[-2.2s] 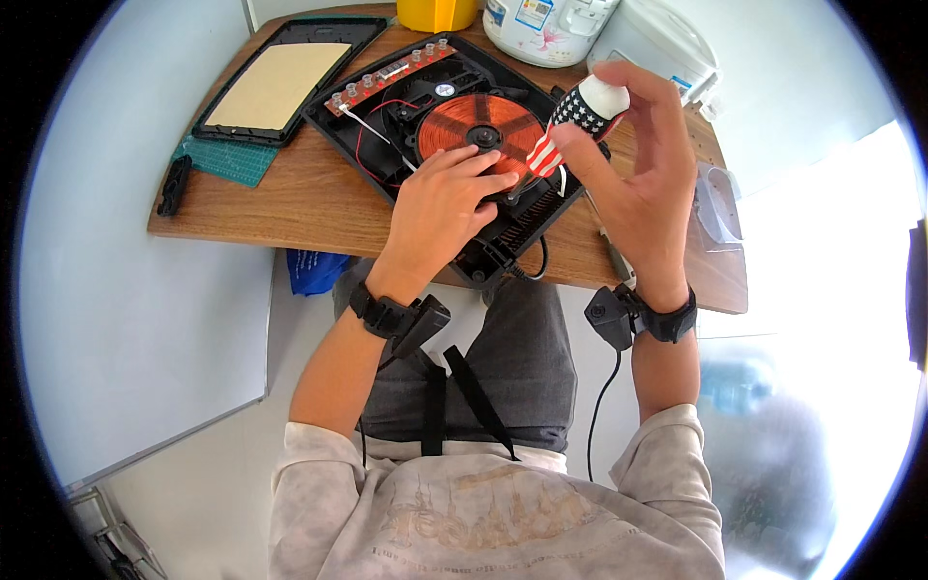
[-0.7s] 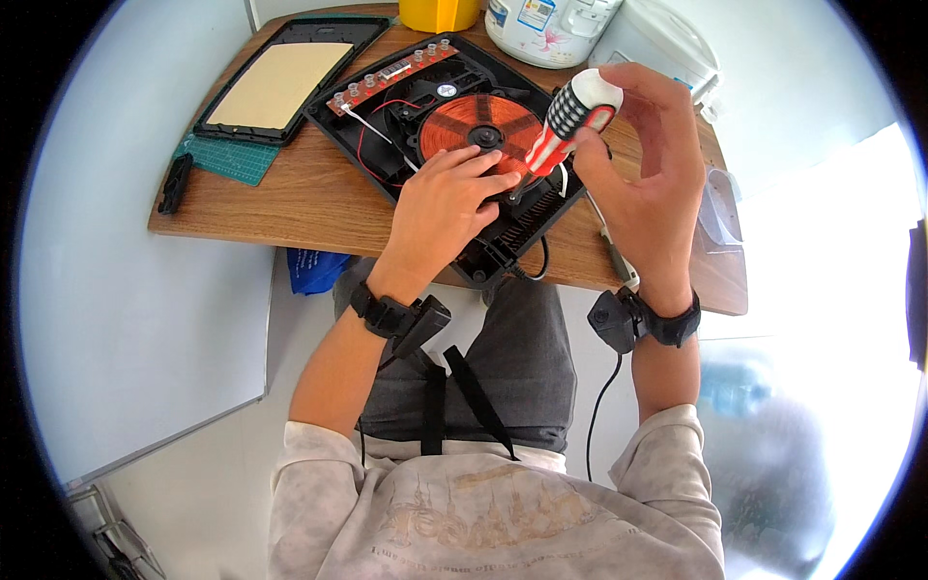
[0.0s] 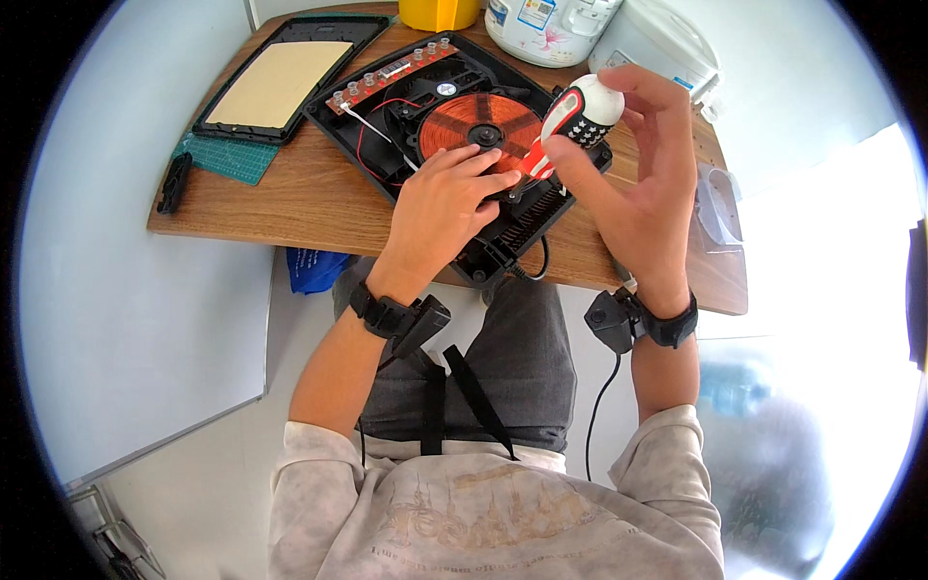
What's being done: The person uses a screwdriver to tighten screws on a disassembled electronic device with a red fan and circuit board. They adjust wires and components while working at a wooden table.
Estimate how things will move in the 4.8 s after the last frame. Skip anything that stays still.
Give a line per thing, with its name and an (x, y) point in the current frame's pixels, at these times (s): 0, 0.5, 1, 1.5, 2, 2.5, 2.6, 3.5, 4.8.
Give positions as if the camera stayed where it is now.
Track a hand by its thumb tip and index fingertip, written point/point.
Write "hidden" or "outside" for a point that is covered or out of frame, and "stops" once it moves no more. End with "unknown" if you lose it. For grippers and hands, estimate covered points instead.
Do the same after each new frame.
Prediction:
stars-and-stripes handled screwdriver: (564, 130) (566, 126) (584, 129) (664, 178) (680, 267) (676, 294) (680, 296) (715, 328) (677, 367)
small metal screw: (512, 199) (512, 196) (513, 191) (549, 172) (599, 220) (606, 256) (612, 258) hidden (663, 200)
left hand: (490, 206)/(504, 178) (492, 204)/(512, 174) (492, 203)/(510, 172) (495, 206)/(508, 174) (537, 207)/(542, 187) (601, 261)/(617, 245) (608, 263)/(622, 251) (656, 241)/(640, 234) (422, 152)/(420, 149)
right hand: (569, 139)/(605, 77) (560, 141)/(603, 64) (578, 133)/(636, 65) (690, 179)/(753, 163) (717, 285)/(736, 279) (715, 311)/(732, 303) (715, 315)/(734, 306) (741, 348)/(753, 348) (704, 336)/(717, 322)

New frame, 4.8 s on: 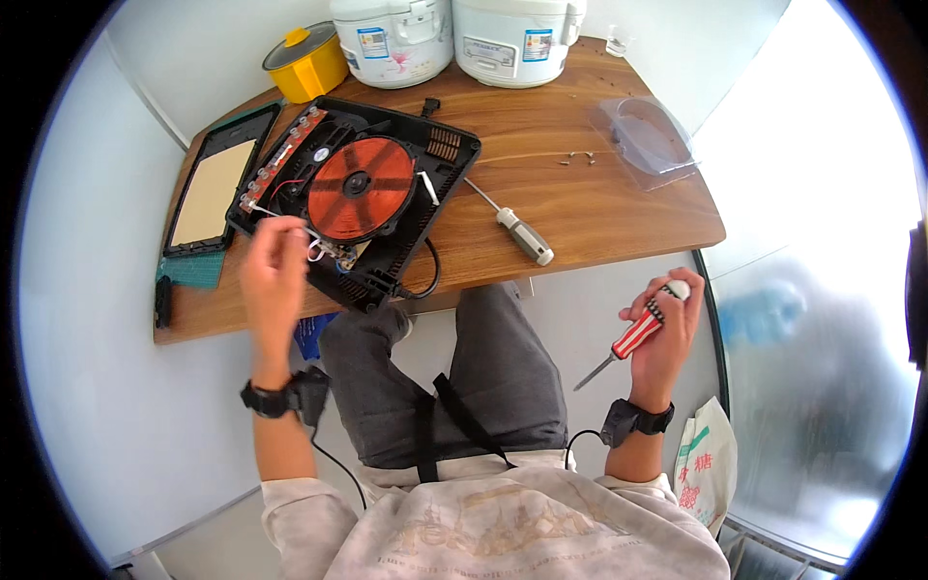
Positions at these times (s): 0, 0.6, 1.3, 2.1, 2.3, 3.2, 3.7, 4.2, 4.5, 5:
stars-and-stripes handled screwdriver: (634, 336) (514, 299) (575, 240) (579, 218) (578, 217) (577, 224) (576, 225) (586, 229) (642, 244) (665, 203)
open black induction cooker base with copper coil: (345, 193) (358, 190) (357, 202) (365, 245) (368, 244) (379, 203) (380, 206) (380, 206) (390, 204) (390, 205)
left hand: (298, 228)/(301, 223) (240, 219)/(227, 219) (240, 274)/(242, 268) (323, 379)/(321, 344) (360, 387)/(354, 348) (434, 308)/(441, 295) (433, 330)/(450, 330) (270, 312)/(283, 319) (256, 271)/(261, 268) (278, 271)/(284, 249)
right hand: (655, 293)/(668, 271) (498, 298)/(514, 241) (559, 237)/(580, 241) (565, 213)/(582, 217) (564, 213)/(581, 216) (567, 216)/(584, 218) (565, 219)/(583, 218) (580, 224)/(596, 198) (659, 198)/(675, 182) (674, 218)/(707, 227)

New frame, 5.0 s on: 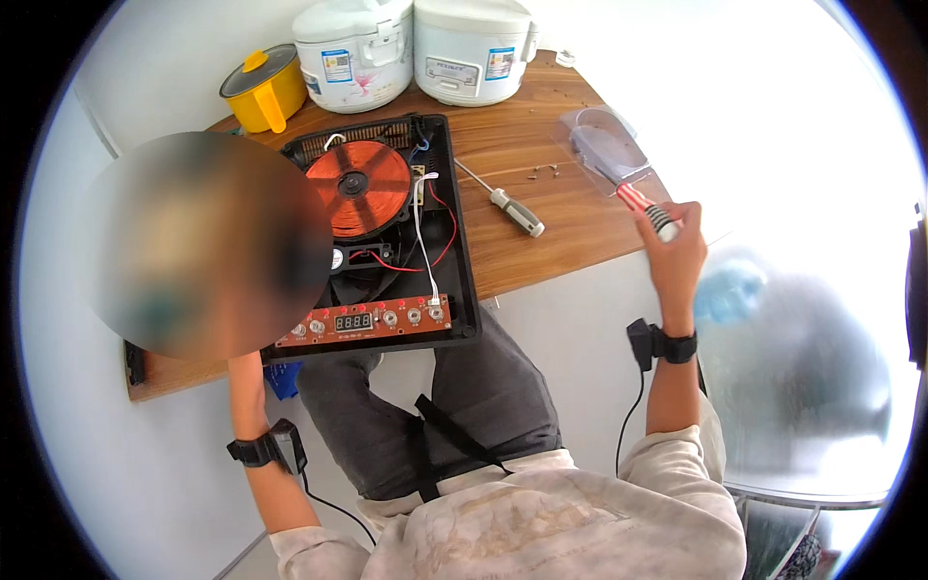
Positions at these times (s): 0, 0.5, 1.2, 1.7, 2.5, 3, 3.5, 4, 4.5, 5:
stars-and-stripes handled screwdriver: (634, 199) (601, 212) (600, 203) (589, 194) (568, 183) (568, 183) (568, 183) hidden hidden hidden
gray-handled screwdriver: (502, 200) (502, 200) (502, 200) (502, 200) (509, 197) (508, 200) (464, 215) (427, 188) (368, 149) (391, 156)
open black induction cooker base with copper coil: (358, 229) (365, 235) (350, 208) stops
left hand: (251, 308)/(253, 285) (270, 331)/(272, 332) (267, 301)/(266, 299) (262, 247)/(262, 231) (368, 238)/(372, 213) (367, 236)/(385, 209) stops
right hand: (640, 212)/(671, 216) (605, 239)/(624, 236) (606, 234)/(623, 224) (583, 238)/(594, 216) (529, 226)/(538, 205) (559, 229)/(549, 200) (521, 235)/(499, 208) (492, 207)/(459, 182) (363, 149)/(394, 117) (395, 139)/(418, 110)

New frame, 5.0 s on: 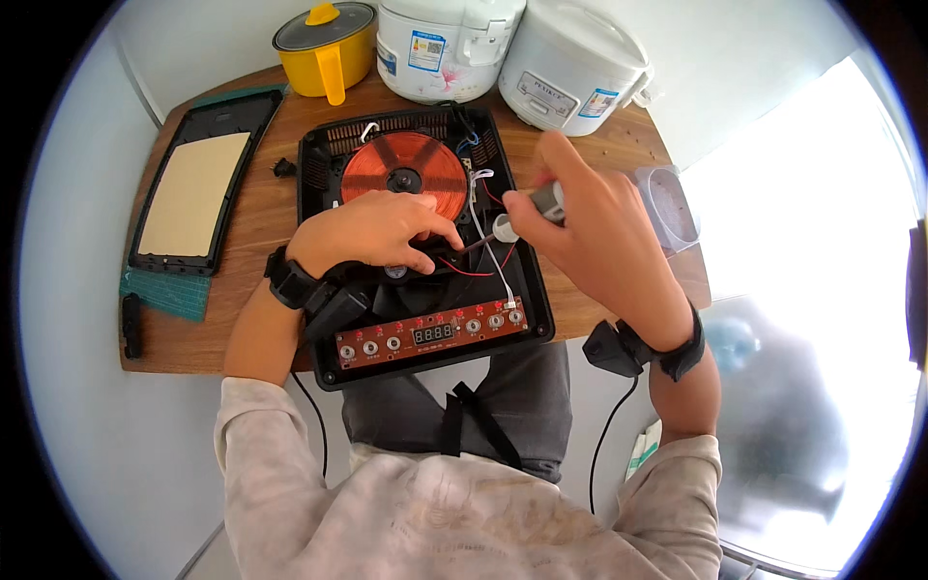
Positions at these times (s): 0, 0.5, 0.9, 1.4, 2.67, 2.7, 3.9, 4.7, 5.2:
gray-handled screwdriver: (512, 225) (493, 202) (486, 205) (469, 193) (485, 205) (488, 202) (514, 207) (480, 204) (463, 212)
right hand: (515, 202)/(548, 178) (492, 178)/(520, 140) (476, 202)/(495, 145) (445, 190)/(465, 146) (488, 189)/(483, 147) (490, 186)/(488, 147) (545, 179)/(548, 148) (498, 173)/(503, 132) (473, 185)/(477, 134)

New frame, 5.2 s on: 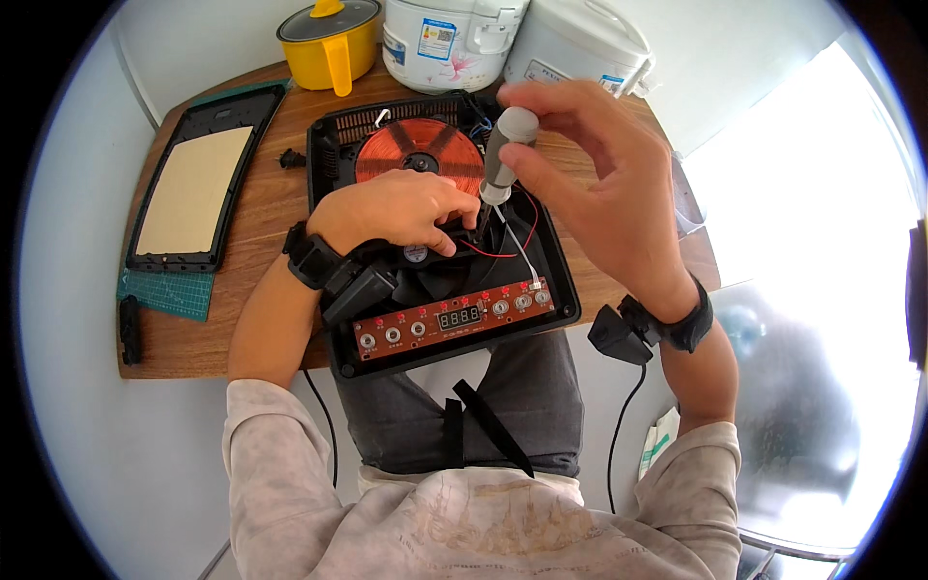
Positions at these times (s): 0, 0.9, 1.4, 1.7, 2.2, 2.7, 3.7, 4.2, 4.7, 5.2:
right hand: (508, 156)/(513, 105) (511, 168)/(517, 120) (509, 170)/(510, 126) (505, 181)/(505, 135) (513, 174)/(525, 125) (518, 164)/(529, 123) (520, 161)/(536, 114) (502, 175)/(508, 118) (508, 188)/(501, 124) (515, 178)/(502, 128)

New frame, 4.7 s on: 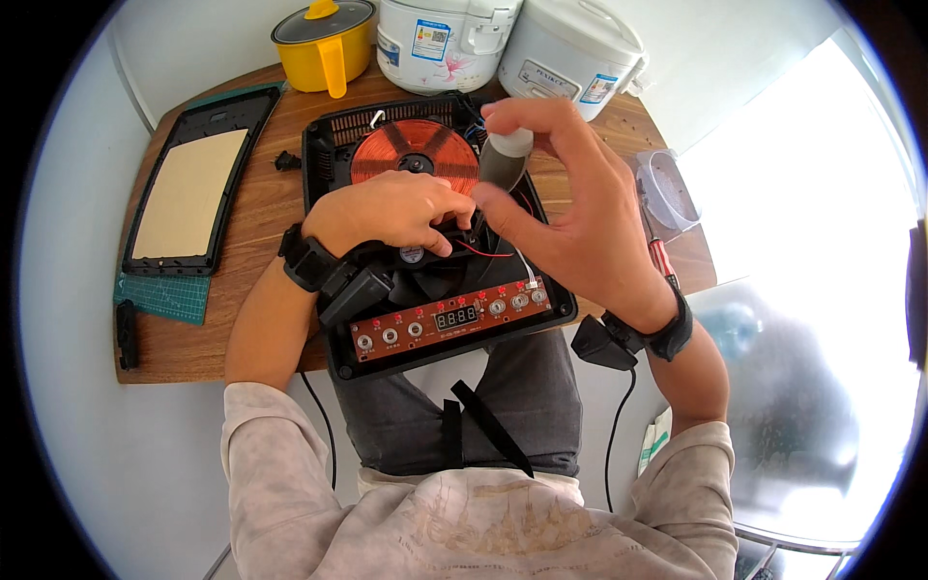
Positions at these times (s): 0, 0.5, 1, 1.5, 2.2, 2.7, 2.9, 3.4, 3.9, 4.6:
gray-handled screwdriver: (493, 184) (493, 185) (506, 191) (504, 187) (514, 181) (494, 178) (487, 183) (493, 190) (531, 185) (563, 255)
right hand: (503, 188)/(496, 124) (510, 178)/(497, 128) (525, 181)/(519, 130) (522, 167)/(521, 119) (529, 161)/(536, 109) (512, 157)/(517, 103) (506, 166)/(510, 113) (517, 179)/(497, 128) (570, 184)/(579, 126) (603, 284)/(623, 246)

